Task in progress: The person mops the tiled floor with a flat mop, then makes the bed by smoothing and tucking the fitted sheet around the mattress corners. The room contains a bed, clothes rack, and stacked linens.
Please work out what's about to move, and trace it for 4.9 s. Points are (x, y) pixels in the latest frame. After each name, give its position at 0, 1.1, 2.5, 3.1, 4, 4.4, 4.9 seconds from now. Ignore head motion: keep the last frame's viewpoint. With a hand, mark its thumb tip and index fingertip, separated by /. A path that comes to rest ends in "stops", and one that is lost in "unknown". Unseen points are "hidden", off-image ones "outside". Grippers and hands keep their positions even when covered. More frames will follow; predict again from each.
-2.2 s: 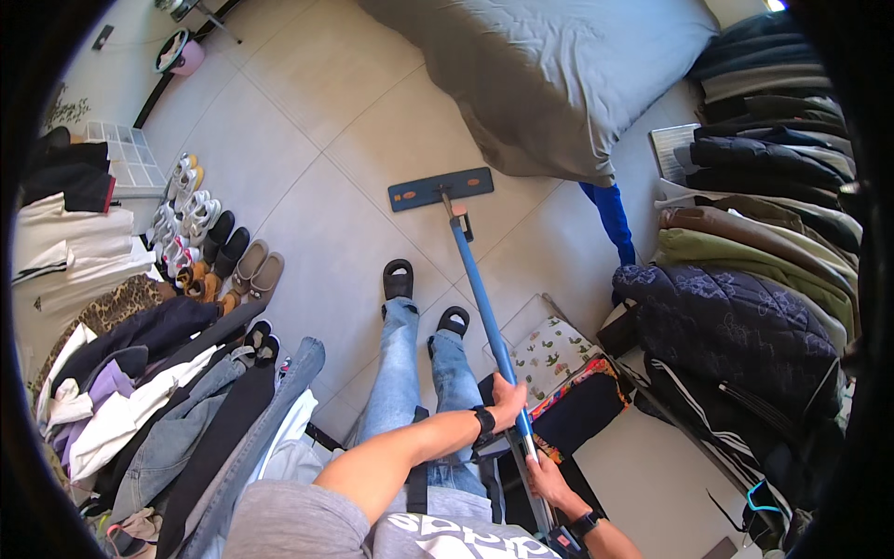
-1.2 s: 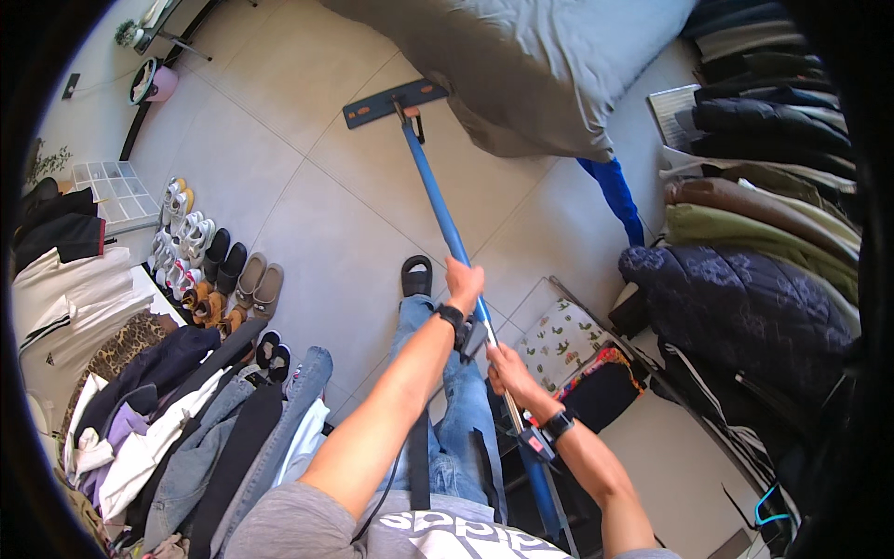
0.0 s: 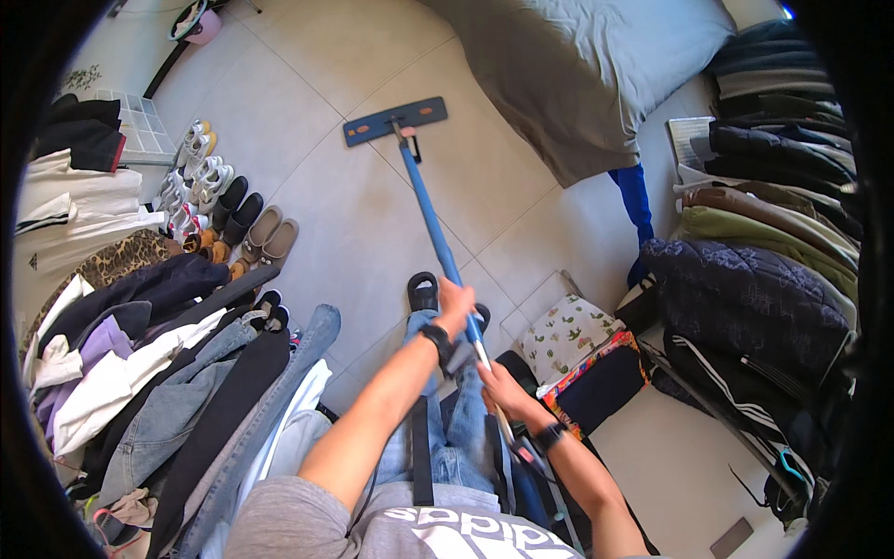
blue flat mop: (437, 238) (482, 318) (457, 354) (442, 401) (431, 442) (492, 414) (543, 324)
left hand: (465, 287)/(454, 283) (521, 373)/(507, 368) (515, 377)/(504, 376) (496, 416)/(486, 415) (473, 438)/(471, 443) (535, 424)/(526, 424) (551, 358)/(540, 350)
right hand: (478, 365)/(481, 378) (539, 443)/(542, 453) (552, 439)/(560, 443) (532, 471)/(544, 473) (513, 485)/(527, 482) (568, 486)/(575, 493) (554, 430)/(548, 442)

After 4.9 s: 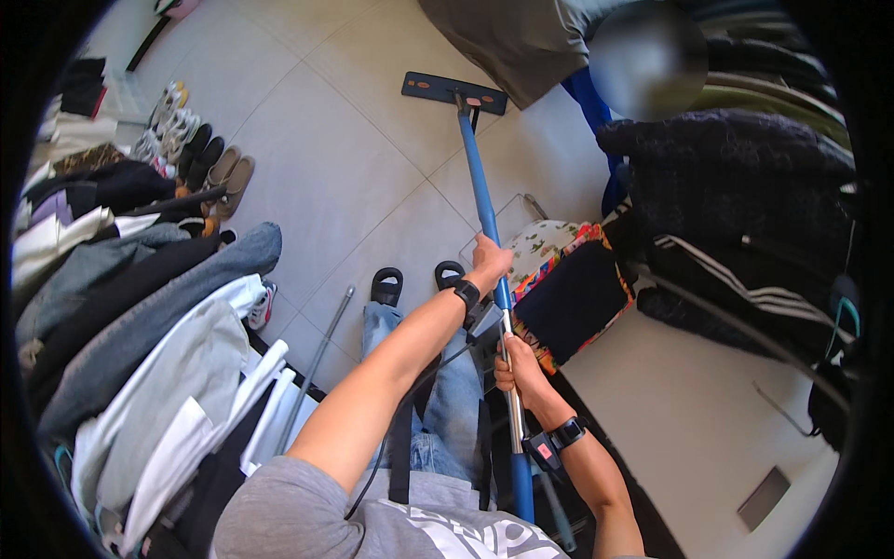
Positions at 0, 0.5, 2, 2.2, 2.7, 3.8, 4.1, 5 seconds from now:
blue flat mop: (483, 203) (452, 316) (438, 279) (476, 212) (384, 168) (490, 223) (497, 194) (341, 158)
left hand: (502, 255)/(489, 249) (465, 390)/(451, 377) (456, 356)/(444, 348) (484, 278)/(473, 270) (413, 222)/(402, 221) (482, 297)/(469, 288) (474, 262)/(465, 251) (274, 181)/(277, 170)
right hand: (507, 336)/(501, 353) (452, 472)/(449, 486) (456, 443)/(453, 459) (486, 363)/(483, 381) (434, 290)/(435, 312) (452, 388)/(437, 403) (444, 336)/(422, 347) (174, 168)/(157, 165)

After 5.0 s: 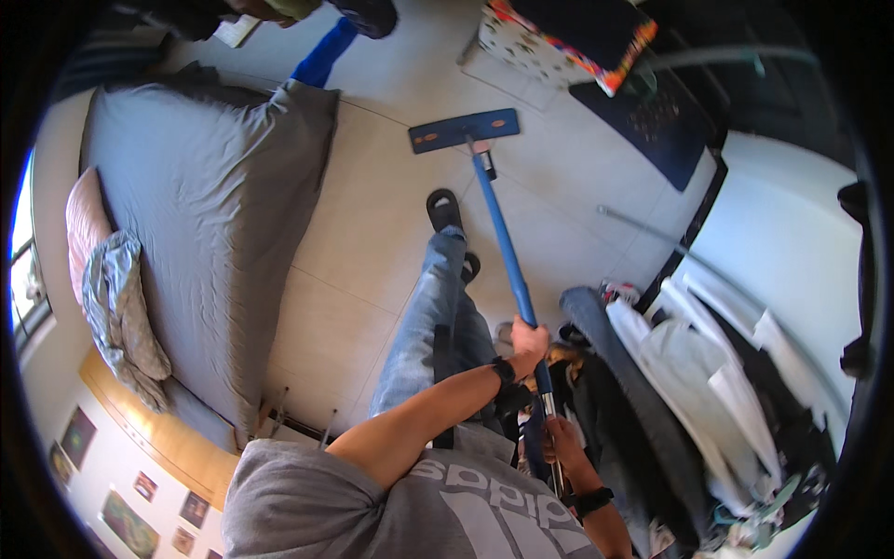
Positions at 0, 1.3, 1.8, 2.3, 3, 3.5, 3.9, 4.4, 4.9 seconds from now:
blue flat mop: (513, 268) (604, 284) (602, 273) (512, 352) (526, 355) (440, 278) (395, 150) (389, 143) (476, 188)
left hand: (541, 321)/(530, 320) (577, 317)/(571, 306) (571, 302)/(565, 292) (483, 393)/(479, 384) (503, 389)/(500, 378) (455, 327)/(448, 320) (424, 185)/(416, 187) (419, 175)/(410, 176) (517, 237)/(503, 236)
right hand: (549, 416)/(548, 431) (548, 380)/(534, 384) (538, 358)/(525, 365) (440, 450)/(431, 458) (453, 438)/(450, 443) (445, 409)/(451, 414) (424, 271)/(434, 280) (435, 253)/(444, 267) (538, 327)/(540, 336)

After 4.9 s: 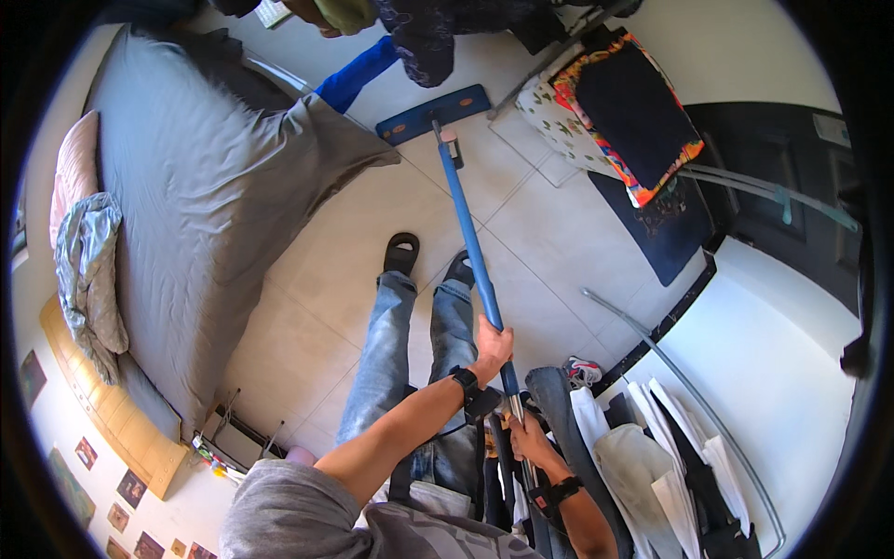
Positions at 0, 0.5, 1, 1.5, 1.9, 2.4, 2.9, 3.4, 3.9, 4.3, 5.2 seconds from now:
blue flat mop: (479, 270) (416, 178) (489, 208) (440, 253) (423, 346) (465, 395) (536, 378) (573, 395) (547, 402) (593, 486) outside
left hand: (507, 327)/(493, 323) (443, 218)/(432, 219) (509, 253)/(497, 248) (458, 298)/(450, 292) (429, 404)/(420, 395) (439, 438)/(435, 427) (504, 406)/(499, 392) (547, 402)/(540, 391) (569, 390)/(564, 392) (574, 392)/(570, 394) (589, 478)/(586, 475)
right hand: (509, 418)/(509, 425) (453, 306)/(456, 318) (520, 344)/(513, 360) (447, 387)/(445, 401) (411, 475)/(405, 484) (403, 496)/(391, 500) (470, 472)/(454, 474) (487, 540)/(509, 514) outside outside outside

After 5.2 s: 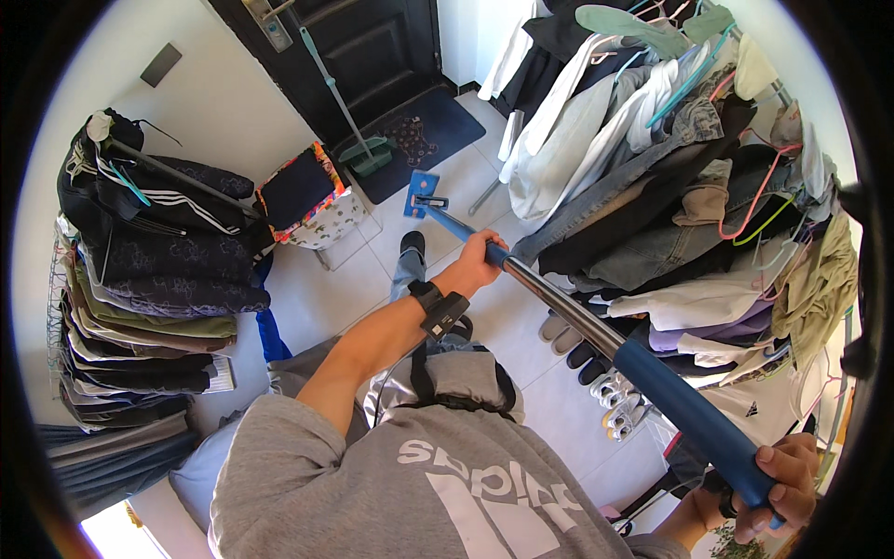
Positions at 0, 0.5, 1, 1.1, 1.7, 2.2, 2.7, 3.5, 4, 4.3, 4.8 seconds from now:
blue flat mop: (496, 254) (489, 240) (468, 248) (465, 246) (421, 122) (369, 69) (371, 27) outside outside outside outside
left hand: (498, 232)/(492, 237) (488, 218)/(482, 224) (472, 236)/(471, 241) (470, 231)/(469, 236) (422, 133)/(435, 140) (401, 99)/(391, 98) (405, 70)/(397, 78) (432, 9)/(425, 13) outside (452, 0)/(445, 1) (471, 6)/(463, 7)
right hand: (752, 520)/(780, 491) (716, 554)/(741, 525) (658, 548)/(678, 505) (646, 544)/(652, 502) (386, 10)/(405, 21) outside/(333, 4) outside outside outside outside outside

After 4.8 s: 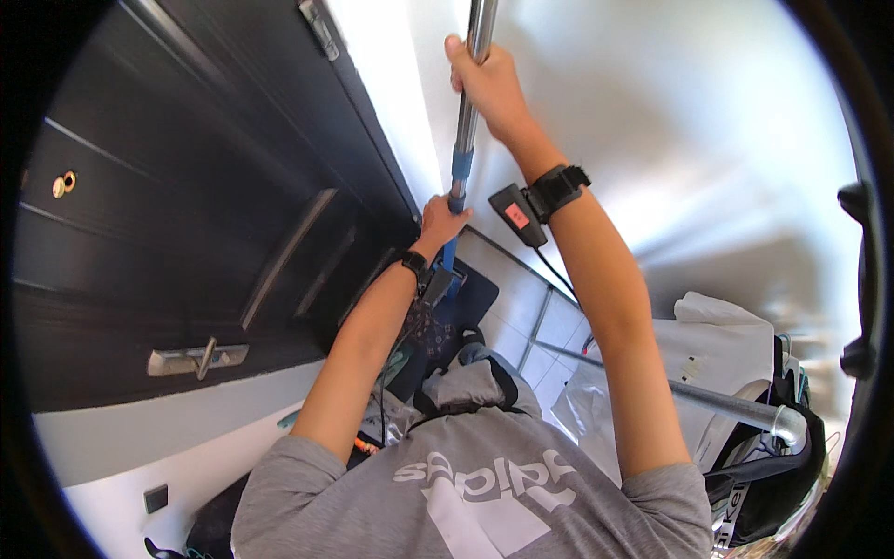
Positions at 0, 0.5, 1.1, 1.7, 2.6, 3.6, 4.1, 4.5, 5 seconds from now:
blue flat mop: (460, 182) (472, 159) (474, 150) (469, 153) (469, 153) hidden hidden hidden hidden
left hand: (471, 213)/(455, 206) (475, 192)/(462, 188) (463, 188)/(451, 167) (505, 239)/(507, 215) outside outside outside outside outside
right hand: (447, 39)/(460, 71) (473, 58)/(478, 71) (510, 83)/(514, 87) (558, 233)/(524, 235) outside outside outside outside outside

